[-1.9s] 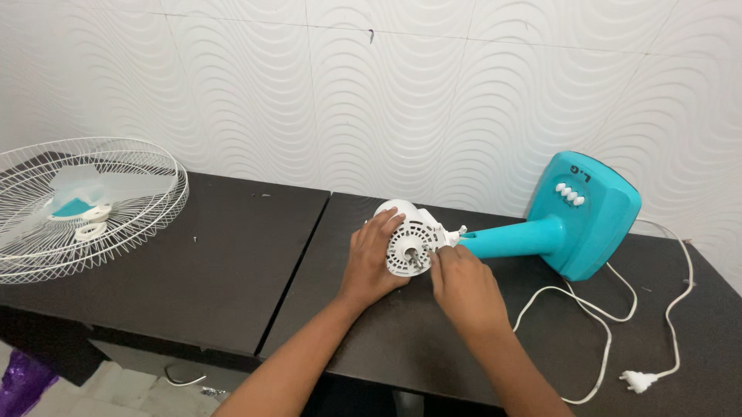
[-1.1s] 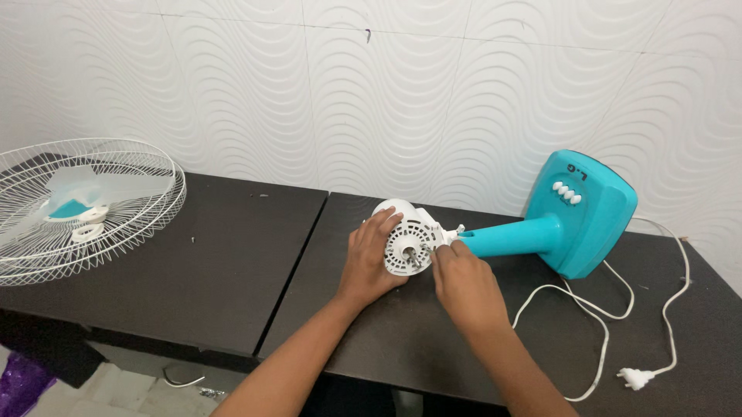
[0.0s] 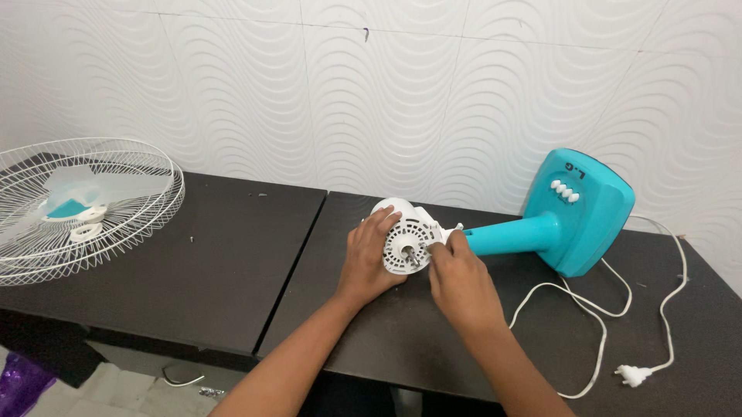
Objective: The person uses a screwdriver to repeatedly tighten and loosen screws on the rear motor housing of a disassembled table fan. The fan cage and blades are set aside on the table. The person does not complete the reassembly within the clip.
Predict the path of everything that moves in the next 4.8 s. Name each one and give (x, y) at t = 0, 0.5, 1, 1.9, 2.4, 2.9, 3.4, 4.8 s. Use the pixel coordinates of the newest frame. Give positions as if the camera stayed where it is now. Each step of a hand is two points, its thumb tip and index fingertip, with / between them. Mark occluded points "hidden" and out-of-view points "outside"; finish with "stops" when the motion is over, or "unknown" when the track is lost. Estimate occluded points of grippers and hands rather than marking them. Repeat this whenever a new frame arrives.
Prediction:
right hand: (432, 263)/(433, 252) (434, 264)/(434, 253) (435, 265)/(432, 254) (430, 258)/(443, 264) (431, 261)/(437, 254) (432, 261)/(436, 254) (435, 264)/(433, 250) (430, 258)/(445, 261)

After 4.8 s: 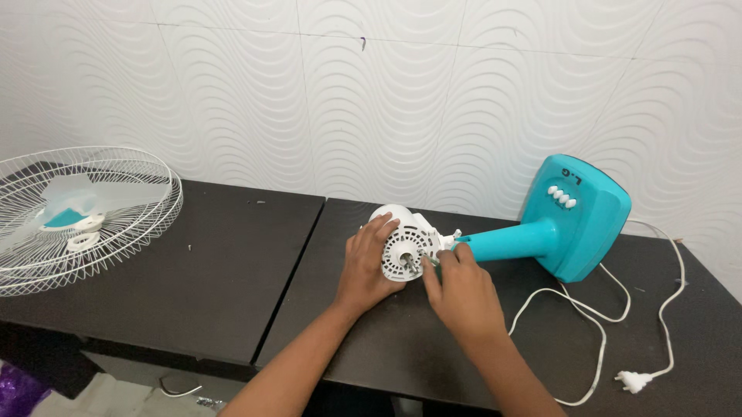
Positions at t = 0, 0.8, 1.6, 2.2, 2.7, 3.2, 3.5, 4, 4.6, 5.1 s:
small green screwdriver: (432, 262) (429, 259) (432, 263) (423, 263) (419, 271) (424, 276) (423, 278) (424, 278) (447, 294) (443, 285)
right hand: (428, 265)/(442, 267) (430, 262)/(440, 268) (432, 269)/(439, 266) (416, 271)/(426, 255) (417, 270)/(421, 256) (417, 263)/(424, 255) (416, 266)/(422, 258) (416, 266)/(423, 259) (425, 290)/(443, 286) (447, 291)/(437, 278)

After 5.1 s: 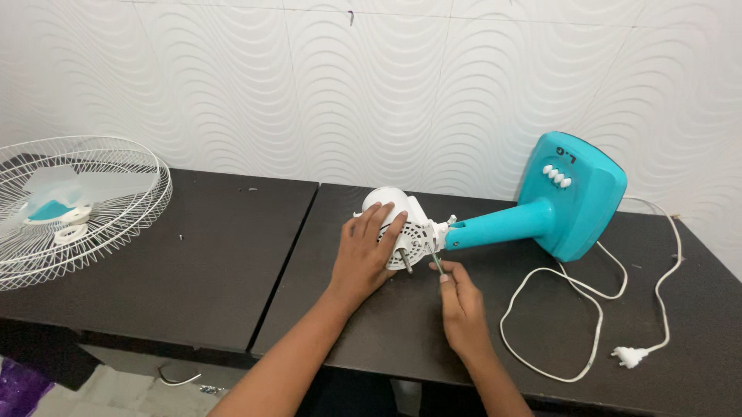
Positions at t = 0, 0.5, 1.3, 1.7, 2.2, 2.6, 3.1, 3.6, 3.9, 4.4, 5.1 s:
small green screwdriver: (441, 270) (444, 279) (440, 277) (437, 269) (428, 259) (428, 254) stops
right hand: (444, 276)/(434, 263) (434, 276)/(431, 260) (431, 275)/(430, 256) (432, 273)/(431, 253) (429, 267)/(423, 251) (428, 259)/(433, 255) (426, 256)/(430, 255) (427, 257)/(434, 258) (426, 265)/(425, 250) (426, 261)/(426, 246) (425, 253)/(436, 253)

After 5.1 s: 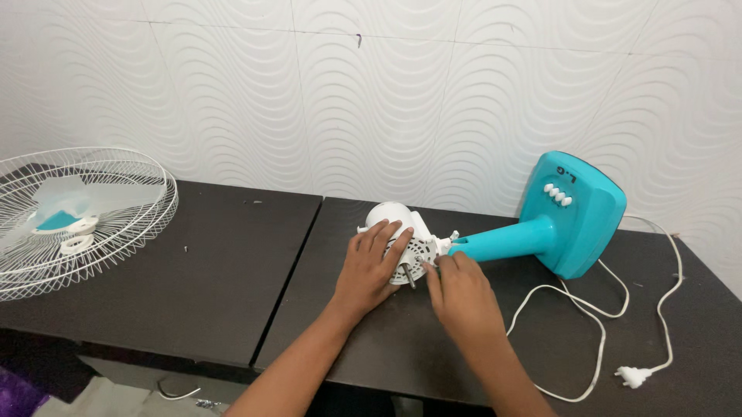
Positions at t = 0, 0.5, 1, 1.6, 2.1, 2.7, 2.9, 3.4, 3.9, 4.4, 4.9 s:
small green screwdriver: (428, 265) (431, 267) (433, 282) (441, 282) (440, 283) (443, 286) (451, 294) (450, 291) (428, 279) (436, 286) (422, 312)
right hand: (428, 269)/(439, 269) (441, 281)/(435, 267) (433, 283)/(436, 282) (438, 282)/(437, 279) (439, 282)/(437, 280) (437, 283)/(436, 280) (439, 288)/(441, 281) (437, 284)/(441, 276) (430, 292)/(431, 281) (432, 291)/(435, 278) (430, 283)/(437, 275)

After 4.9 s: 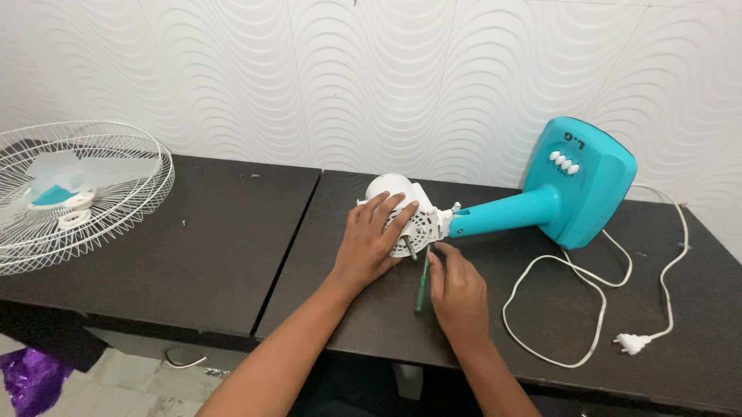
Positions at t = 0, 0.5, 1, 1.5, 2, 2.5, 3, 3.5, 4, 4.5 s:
small green screwdriver: (422, 284) (431, 289) (438, 276) (452, 259) (445, 263) (444, 260) (445, 262) (460, 253) (459, 245) (440, 234)
left hand: (408, 253)/(416, 203) (406, 253)/(416, 202) (409, 251)/(416, 202) (409, 252)/(415, 202) (410, 253)/(416, 203) (409, 254)/(416, 204) (410, 256)/(416, 205) (417, 256)/(402, 201) stops
right hand: (430, 255)/(438, 247) (412, 294)/(427, 275) (437, 284)/(442, 271) (441, 253)/(441, 245) (434, 261)/(435, 241) (436, 262)/(438, 248) (441, 263)/(436, 247) (459, 255)/(458, 241) (455, 245)/(454, 234) (449, 252)/(441, 234)

